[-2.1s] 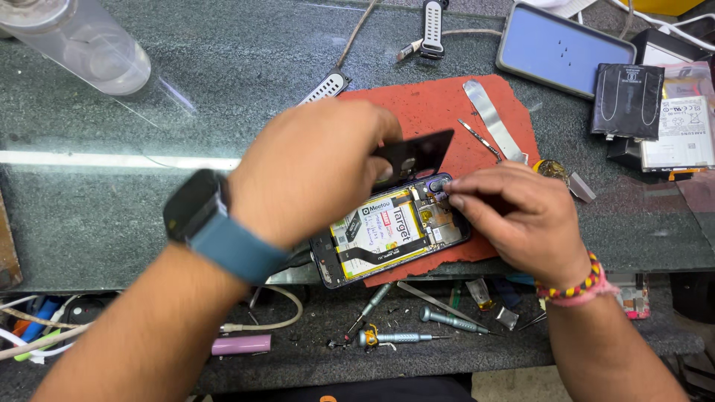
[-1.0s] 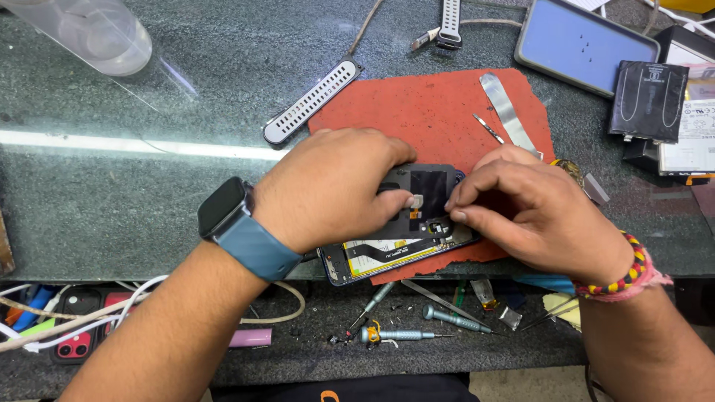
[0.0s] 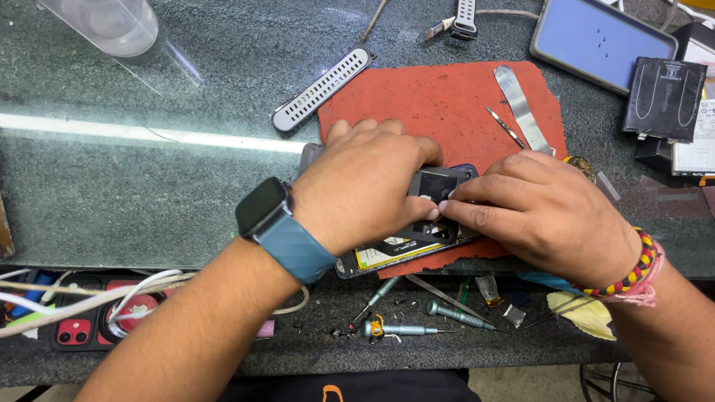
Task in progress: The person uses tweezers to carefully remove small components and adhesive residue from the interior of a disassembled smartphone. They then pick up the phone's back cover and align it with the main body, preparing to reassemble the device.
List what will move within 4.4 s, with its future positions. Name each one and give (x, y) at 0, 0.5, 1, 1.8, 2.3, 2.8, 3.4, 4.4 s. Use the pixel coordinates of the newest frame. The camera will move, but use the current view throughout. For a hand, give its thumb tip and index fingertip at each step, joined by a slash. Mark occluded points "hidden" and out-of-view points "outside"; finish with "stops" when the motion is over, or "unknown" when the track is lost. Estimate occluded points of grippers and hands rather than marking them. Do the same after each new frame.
left hand: (431, 213)/(429, 171) (425, 212)/(442, 173) (428, 214)/(447, 179) (429, 216)/(451, 175) (386, 256)/(402, 229) (402, 279)/(428, 236) (414, 282)/(429, 236) (425, 311)/(429, 233)
right hand: (481, 228)/(450, 205) (477, 232)/(443, 215) (476, 228)/(441, 214) (476, 230)/(446, 215) (470, 234)/(444, 212) (459, 242)/(439, 214) (454, 240)/(429, 209) (457, 236)/(431, 209)

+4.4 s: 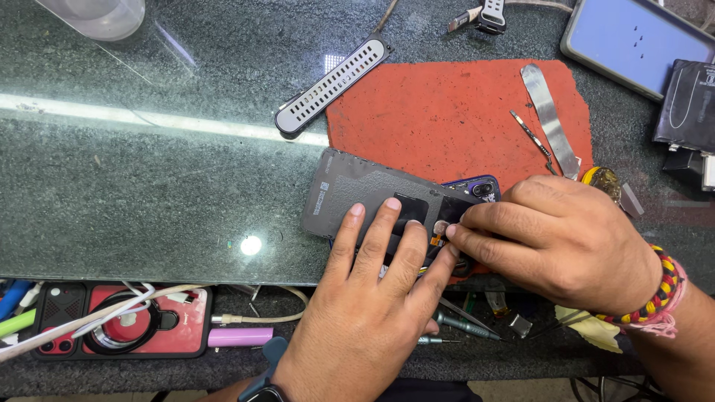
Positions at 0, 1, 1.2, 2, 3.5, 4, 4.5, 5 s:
left hand: (438, 333)/(447, 251) (437, 298)/(447, 250) (436, 298)/(450, 256) (441, 322)/(435, 238) (464, 323)/(436, 238) (457, 317)/(435, 240) (457, 309)/(438, 237) (443, 300)/(445, 260)
right hand: (478, 256)/(452, 227) (482, 262)/(450, 232) (478, 263)/(451, 234) (468, 259)/(460, 232) (463, 253)/(460, 232) stops

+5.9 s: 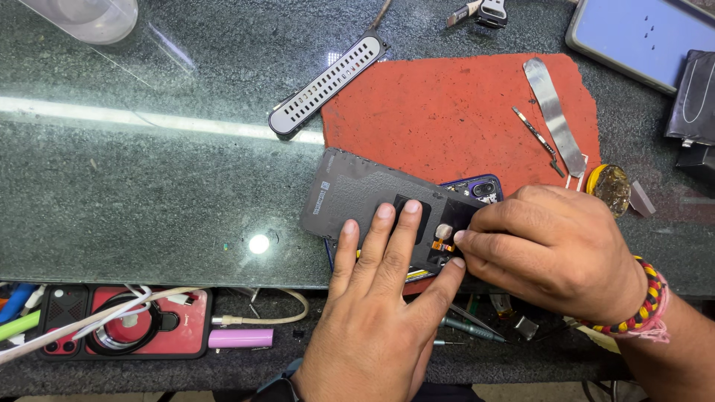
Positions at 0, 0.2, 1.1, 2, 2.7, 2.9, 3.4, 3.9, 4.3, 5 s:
left hand: (435, 309)/(461, 258) (430, 305)/(461, 258) (432, 301)/(461, 258) (435, 293)/(450, 250) (436, 298)/(456, 254) (437, 298)/(456, 256) (437, 300)/(456, 260) (438, 303)/(462, 256) (438, 299)/(455, 254) (436, 295)/(450, 254)
right hand: (463, 258)/(465, 239) (464, 264)/(463, 239) (491, 271)/(464, 239) (490, 261)/(453, 231) (487, 266)/(456, 237) (486, 270)/(458, 238) (483, 269)/(461, 236) (487, 269)/(460, 240) (492, 269)/(461, 239) (470, 270)/(456, 238)

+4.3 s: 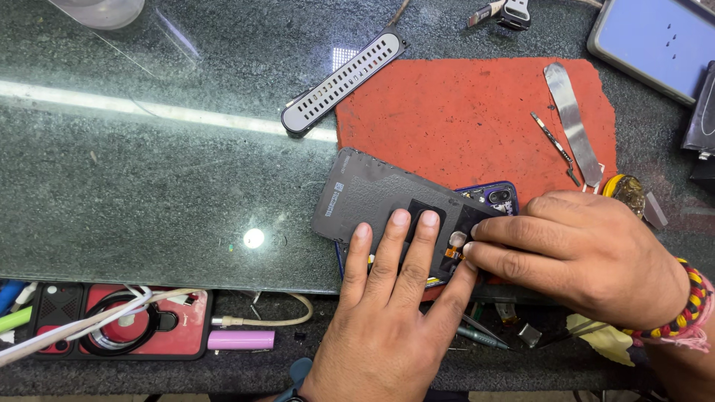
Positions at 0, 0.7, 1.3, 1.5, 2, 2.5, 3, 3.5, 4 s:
left hand: (451, 306)/(469, 260) (450, 302)/(465, 260) (449, 304)/(462, 263) (449, 306)/(462, 266) (449, 304)/(457, 270) (447, 311)/(455, 274) (449, 311)/(463, 272) stops
right hand: (508, 276)/(476, 245) (485, 277)/(471, 245) (475, 263)/(474, 242) (480, 266)/(476, 244) (484, 280)/(466, 247) (514, 285)/(471, 249) (492, 274)/(481, 251) (477, 271)/(485, 248) (485, 270)/(489, 253)

